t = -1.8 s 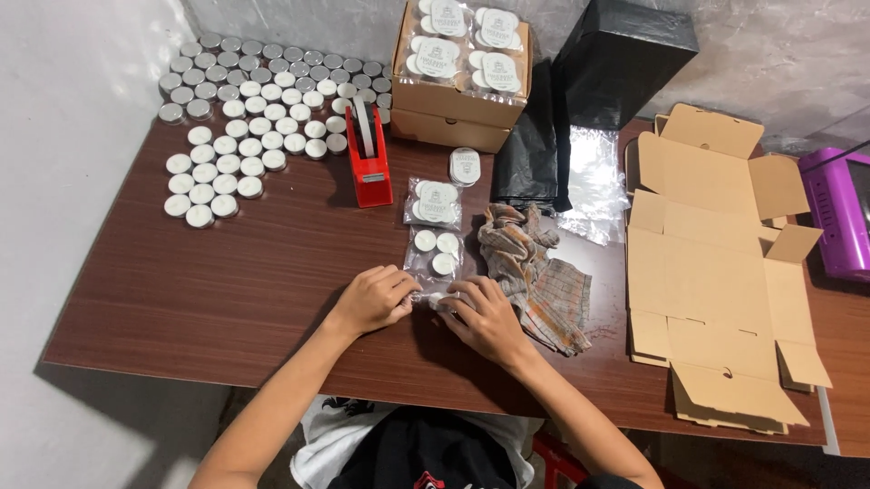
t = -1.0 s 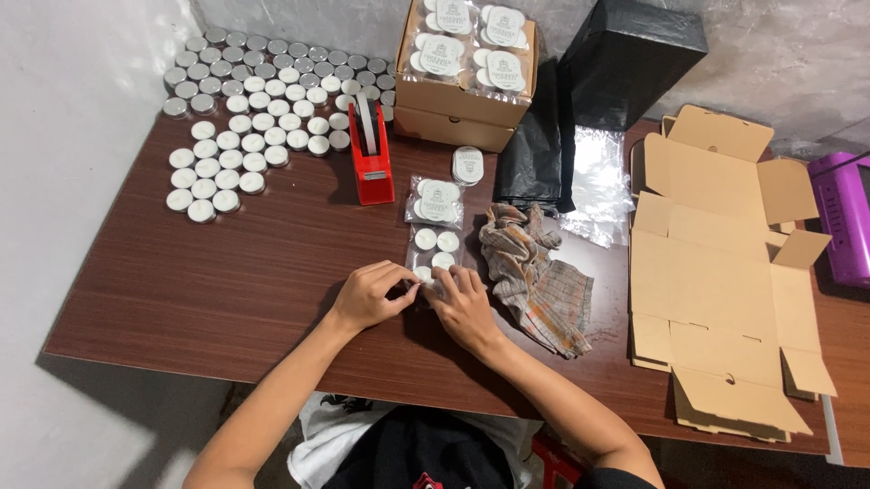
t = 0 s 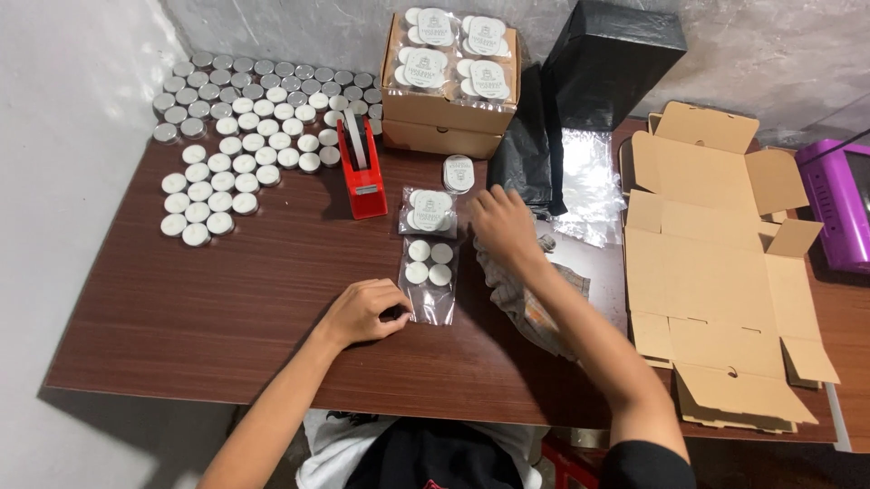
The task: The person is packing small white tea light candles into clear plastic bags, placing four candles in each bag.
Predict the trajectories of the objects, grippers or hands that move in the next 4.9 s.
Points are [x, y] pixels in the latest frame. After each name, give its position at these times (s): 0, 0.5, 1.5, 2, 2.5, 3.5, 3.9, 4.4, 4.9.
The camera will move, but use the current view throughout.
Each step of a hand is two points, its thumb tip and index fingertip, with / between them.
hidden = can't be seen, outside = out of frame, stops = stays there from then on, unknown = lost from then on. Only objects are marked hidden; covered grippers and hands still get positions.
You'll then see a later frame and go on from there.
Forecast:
white printed label card: [458, 173] [457, 170] [444, 253] [443, 299] [446, 287] [433, 331] [434, 307] [435, 277] [432, 273]
left hand: [407, 315]/[406, 309] [408, 315]/[407, 310] [410, 290]/[412, 256] [414, 286]/[424, 294] [426, 298]/[432, 295] [415, 315]/[409, 311] [417, 301]/[413, 299] [420, 305]/[419, 303] [424, 307]/[423, 304]
right hand: [474, 211]/[477, 212] [465, 188]/[464, 188] [475, 264]/[464, 259] [460, 298]/[457, 299] [484, 278]/[471, 269] [448, 341]/[451, 337] [434, 329]/[441, 329] [442, 295]/[449, 303] [434, 294]/[447, 296]

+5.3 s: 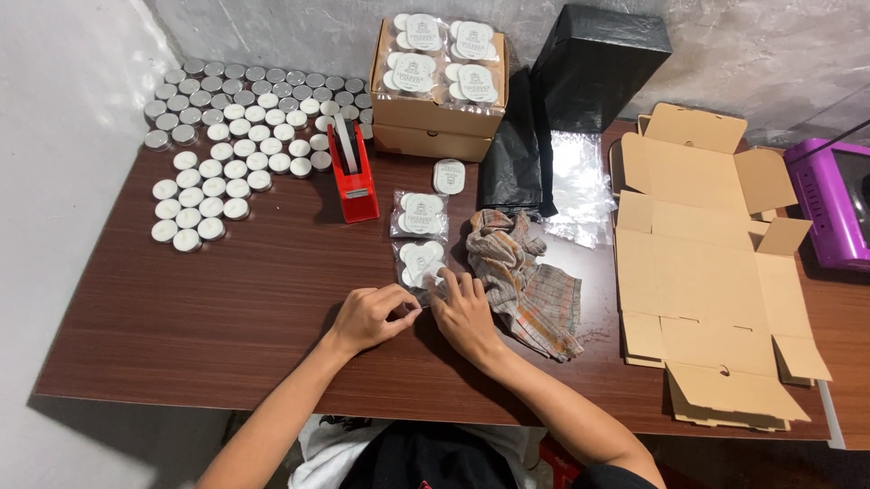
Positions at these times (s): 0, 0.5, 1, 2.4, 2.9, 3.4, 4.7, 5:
clear plastic bag of tea light candles: [421, 272] [420, 272] [420, 271] [424, 294] [420, 304] [419, 308] [425, 282] [422, 279]
left hand: [417, 310]/[416, 306] [418, 313]/[419, 308] [418, 312]/[417, 308] [401, 289]/[400, 289] [398, 272]/[398, 268] [405, 296]/[403, 289] [410, 304]/[413, 282] [406, 297]/[412, 279]
right hand: [434, 291]/[435, 291] [426, 287]/[437, 298] [428, 287]/[439, 299] [453, 301]/[453, 301] [454, 275]/[454, 271] [448, 308]/[444, 293] [438, 301]/[437, 275] [437, 304]/[433, 270]

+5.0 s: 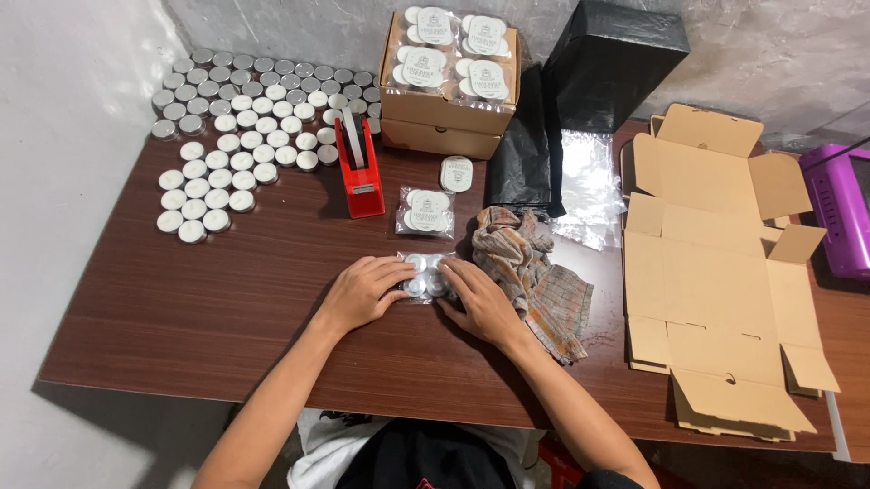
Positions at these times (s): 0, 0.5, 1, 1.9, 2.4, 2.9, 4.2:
left hand: [409, 293]/[415, 275] [408, 292]/[412, 275] [362, 208]/[348, 196] [357, 177]/[356, 184] [357, 177]/[354, 181] [357, 175]/[357, 183] [368, 212]/[356, 197]

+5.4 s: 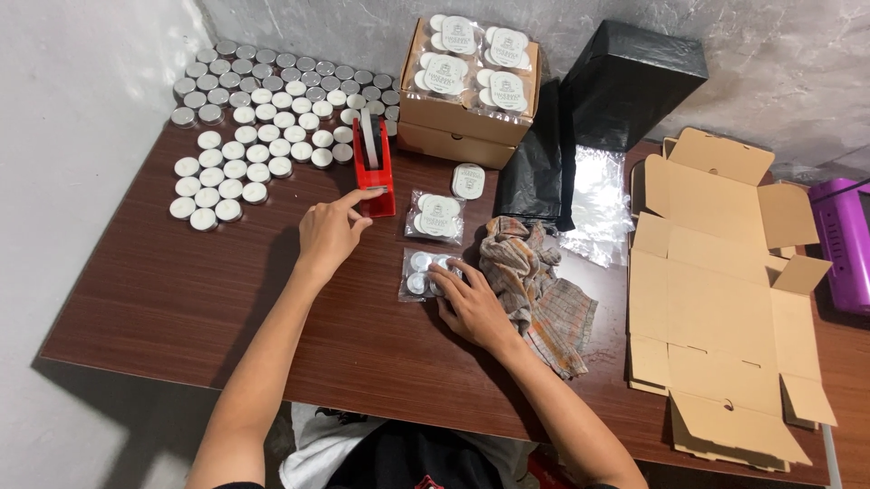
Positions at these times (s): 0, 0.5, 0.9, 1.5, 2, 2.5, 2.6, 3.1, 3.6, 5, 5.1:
left hand: [368, 222]/[379, 197] [397, 198]/[331, 160] [396, 194]/[342, 155] [434, 264]/[413, 211] [430, 291]/[423, 243] [425, 289]/[420, 248] [425, 286]/[420, 248] [422, 283]/[422, 245] [418, 298]/[422, 262] [426, 287]/[435, 266] [417, 284]/[431, 269]
right hand: [442, 300]/[430, 274] [442, 299]/[430, 273] [442, 299]/[431, 273] [444, 297]/[445, 260] [443, 301]/[442, 262] [442, 298]/[433, 269] [441, 299]/[432, 269] [440, 299]/[432, 272] [444, 299]/[428, 282] [455, 286]/[460, 268] [459, 289]/[459, 280]

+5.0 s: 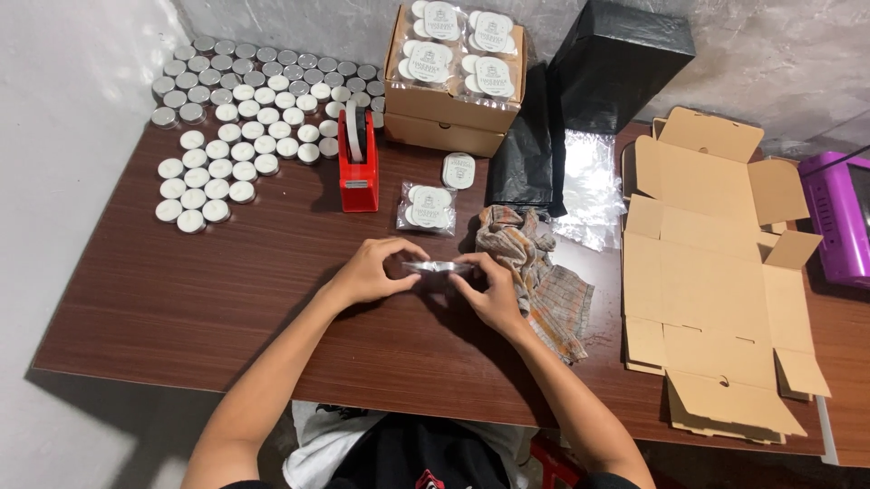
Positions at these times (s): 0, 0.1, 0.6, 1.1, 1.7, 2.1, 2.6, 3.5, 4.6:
clear plastic bag of tea light candles: [435, 268] [434, 263] [428, 262] [426, 266] [426, 202] stops
white printed label card: hidden [435, 257] [430, 261] [429, 266] [428, 202] stops
empty clear plastic bag: hidden hidden hidden hidden hidden [585, 178] [592, 178] [588, 176] [598, 131]
left hand: [419, 279]/[427, 257] [411, 277]/[424, 260] [409, 291]/[411, 249] [396, 233]/[397, 237] stops
right hand: [449, 277]/[453, 258] [452, 279]/[452, 270] [431, 292]/[436, 246] [437, 295]/[426, 245] [428, 231]/[431, 190] [594, 182]/[627, 177] [608, 182]/[618, 180] [585, 195]/[591, 180] [616, 164]/[613, 152]

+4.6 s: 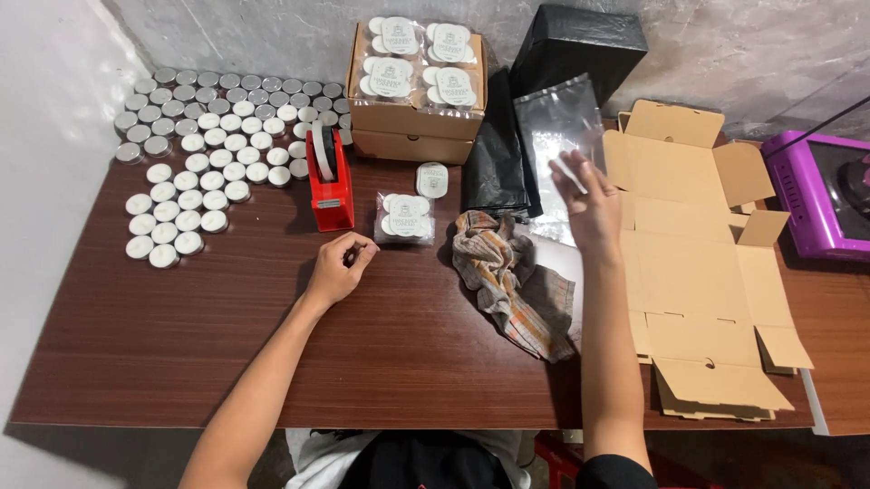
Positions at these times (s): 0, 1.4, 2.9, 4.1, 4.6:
empty clear plastic bag: [561, 133] [578, 150] [557, 160] [630, 166] [427, 238]
left hand: [376, 244]/[375, 251] [377, 246]/[376, 250] [377, 246]/[377, 250] [378, 246]/[377, 250] [395, 267]/[398, 223]
right hand: [582, 164]/[578, 152] [587, 173]/[588, 160] [571, 178]/[582, 176] [659, 161]/[656, 155] [498, 217]/[490, 222]

